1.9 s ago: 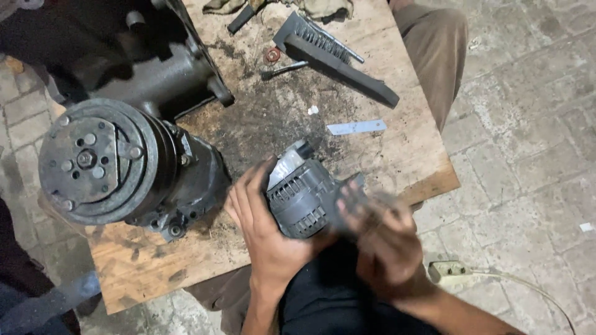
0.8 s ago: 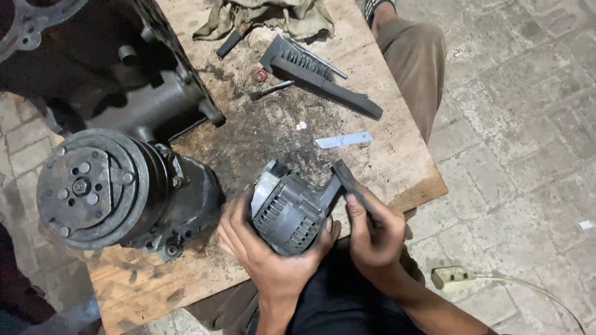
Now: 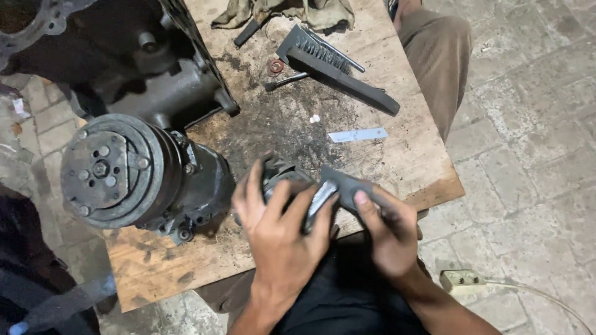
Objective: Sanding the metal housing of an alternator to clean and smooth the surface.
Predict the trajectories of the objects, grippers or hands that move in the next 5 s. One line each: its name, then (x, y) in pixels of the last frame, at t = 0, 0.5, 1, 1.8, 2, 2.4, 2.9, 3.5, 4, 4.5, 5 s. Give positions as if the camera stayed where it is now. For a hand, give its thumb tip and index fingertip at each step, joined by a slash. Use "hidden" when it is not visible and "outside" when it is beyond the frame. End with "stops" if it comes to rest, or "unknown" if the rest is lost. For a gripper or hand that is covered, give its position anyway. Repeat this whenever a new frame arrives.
gray metal alternator: (287, 197) (279, 200) (277, 207) (289, 200) (289, 199) (296, 197) (290, 202) (285, 209) (268, 219) (269, 213) (252, 227)
dark gray folded sandpaper: (348, 190) (314, 204) (303, 235) (307, 225) (304, 222) (352, 174) (324, 218) (338, 193) (292, 209) (299, 226) (245, 195)
left hand: (335, 195)/(321, 188) (310, 238)/(300, 216) (289, 264)/(297, 232) (311, 231)/(309, 221) (305, 234)/(310, 224) (324, 221)/(317, 210) (314, 228)/(312, 217) (309, 249)/(303, 229) (283, 257)/(278, 248) (287, 244)/(274, 251) (293, 245)/(214, 225)
right hand: (358, 193)/(345, 191) (343, 221)/(316, 198) (335, 253)/(310, 230) (342, 272)/(312, 238) (342, 261)/(303, 227) (381, 209)/(347, 190) (359, 281)/(325, 234) (348, 204)/(331, 193) (327, 226)/(293, 215) (324, 262)/(297, 245) (264, 216)/(242, 191)

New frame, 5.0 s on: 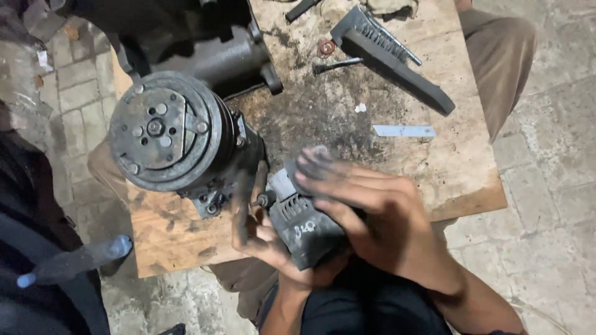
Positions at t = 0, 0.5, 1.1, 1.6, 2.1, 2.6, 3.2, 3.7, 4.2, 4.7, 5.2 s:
gray metal alternator: (305, 209) (314, 212) (316, 206) (318, 206) (307, 214) (307, 215) (297, 218) (291, 216) (287, 217) (282, 220) (283, 219)
dark gray folded sandpaper: (299, 175) (341, 179) (358, 204) (372, 201) (365, 207) (320, 241) (328, 202) (320, 206) (309, 212) (313, 210) (309, 205)
left hand: (347, 234)/(266, 201) (338, 247)/(266, 198) (332, 246)/(296, 201) (318, 250)/(298, 207) (306, 250)/(290, 216) (300, 247)/(296, 226) (295, 249)/(269, 211) (290, 247)/(267, 207) (276, 248)/(251, 204) (275, 245)/(252, 201) (268, 245)/(245, 198)
right hand: (313, 200)/(300, 171) (355, 194)/(335, 183) (360, 220)/(344, 199) (360, 211)/(350, 193) (357, 223)/(347, 213) (336, 265)/(325, 250) (337, 223)/(330, 205) (333, 232)/(307, 213) (320, 246)/(297, 220) (317, 247)/(305, 200) (289, 300)/(293, 206)

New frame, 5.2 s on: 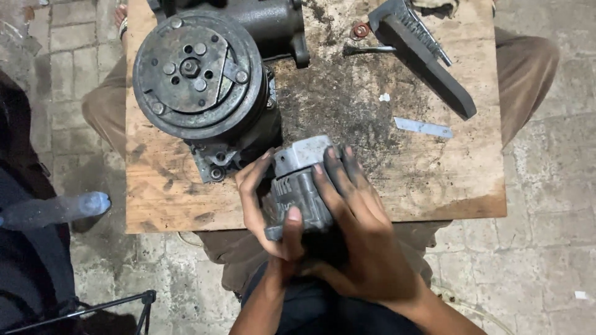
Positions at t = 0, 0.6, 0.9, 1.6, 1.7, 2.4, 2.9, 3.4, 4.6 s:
gray metal alternator: (307, 187) (308, 187) (306, 191) (307, 191) (310, 194) (318, 190) (323, 188) stops
dark gray folded sandpaper: (335, 177) (345, 191) (338, 180) (342, 204) (349, 199) (362, 201) (390, 208) (373, 192) (364, 174)
right hand: (303, 268)/(319, 175) (323, 285)/(333, 192) (306, 264)/(325, 178) (318, 266)/(338, 185) (320, 248)/(348, 172) (343, 266)/(359, 182) (393, 217)/(384, 194) (372, 218)/(363, 172) (349, 224)/(360, 152)

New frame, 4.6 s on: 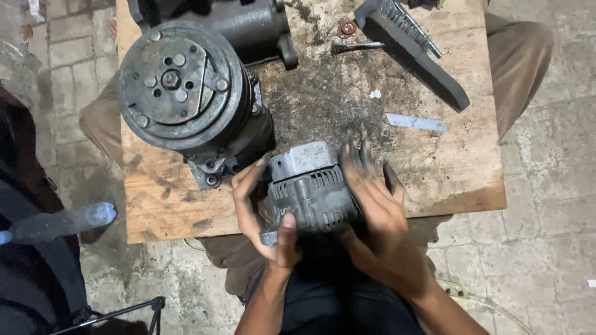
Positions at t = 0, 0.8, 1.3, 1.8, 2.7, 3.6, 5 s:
gray metal alternator: (310, 192) (315, 191) (313, 191) (318, 192) (323, 191) (321, 189) (301, 195)
dark gray folded sandpaper: (350, 175) (359, 185) (352, 181) (366, 197) (361, 176) (361, 178) (377, 177)
left hand: (287, 215)/(264, 164) (290, 213)/(263, 164) (290, 214)/(264, 165) (295, 216)/(266, 166) (295, 216)/(271, 166) (295, 214)/(265, 166) (253, 219)/(234, 174)
right hand: (337, 226)/(347, 153) (359, 226)/(359, 172) (346, 230)/(355, 166) (369, 248)/(356, 181) (356, 219)/(358, 163) (355, 229)/(355, 165) (369, 178)/(380, 169)

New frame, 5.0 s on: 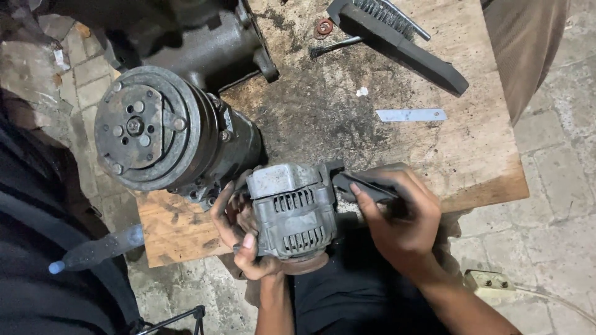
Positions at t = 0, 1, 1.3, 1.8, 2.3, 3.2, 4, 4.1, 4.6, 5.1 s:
gray metal alternator: (292, 212) (290, 215) (290, 213) (290, 216) (284, 217) (275, 218) (269, 221) (265, 222) (262, 225) (252, 230)
dark gray folded sandpaper: (363, 188) (359, 219) (353, 214) (339, 207) (340, 213) (335, 224) (313, 215) (310, 228) (308, 215) (303, 214)
left hand: (246, 242)/(224, 200) (246, 242)/(240, 196) (245, 243)/(239, 196) (248, 239)/(236, 193) (244, 245)/(231, 199) (239, 248)/(236, 199) (232, 250)/(234, 200) (230, 251)/(231, 201) (229, 253)/(232, 201) (220, 256)/(228, 205)
right hand: (355, 189)/(365, 179) (342, 210)/(339, 201) (349, 211)/(336, 196) (329, 225)/(316, 209) (329, 244)/(313, 224) (334, 246)/(319, 232) (315, 229)/(308, 214) (315, 242)/(302, 226) (297, 227)/(291, 220) (297, 234)/(296, 224)

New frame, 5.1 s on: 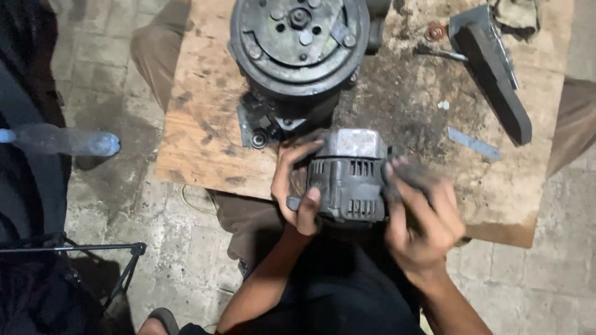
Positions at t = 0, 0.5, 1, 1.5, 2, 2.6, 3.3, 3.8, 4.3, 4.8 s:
gray metal alternator: (349, 179) (354, 177) (357, 179) (354, 179) (358, 177) (355, 181) (362, 186) (359, 185) (362, 185) (363, 182)
dark gray folded sandpaper: (397, 184) (396, 196) (390, 205) (396, 204) (409, 184) (386, 198) (367, 198) (369, 207) (504, 197) (413, 169)
left hand: (314, 189)/(321, 146) (317, 191)/(318, 145) (318, 190)/(319, 145) (318, 189)/(318, 144) (324, 189)/(322, 144) (321, 196)/(321, 146) (324, 211)/(327, 154) (321, 205)/(323, 153) (322, 197)/(317, 147) (324, 193)/(312, 148)
right hand: (383, 201)/(382, 191) (384, 205)/(380, 191) (383, 212)/(380, 204) (384, 201)/(383, 203) (390, 197)/(387, 188) (382, 203)/(367, 186) (355, 210)/(342, 184) (351, 224)/(340, 200) (481, 193)/(493, 182) (410, 175)/(408, 157)

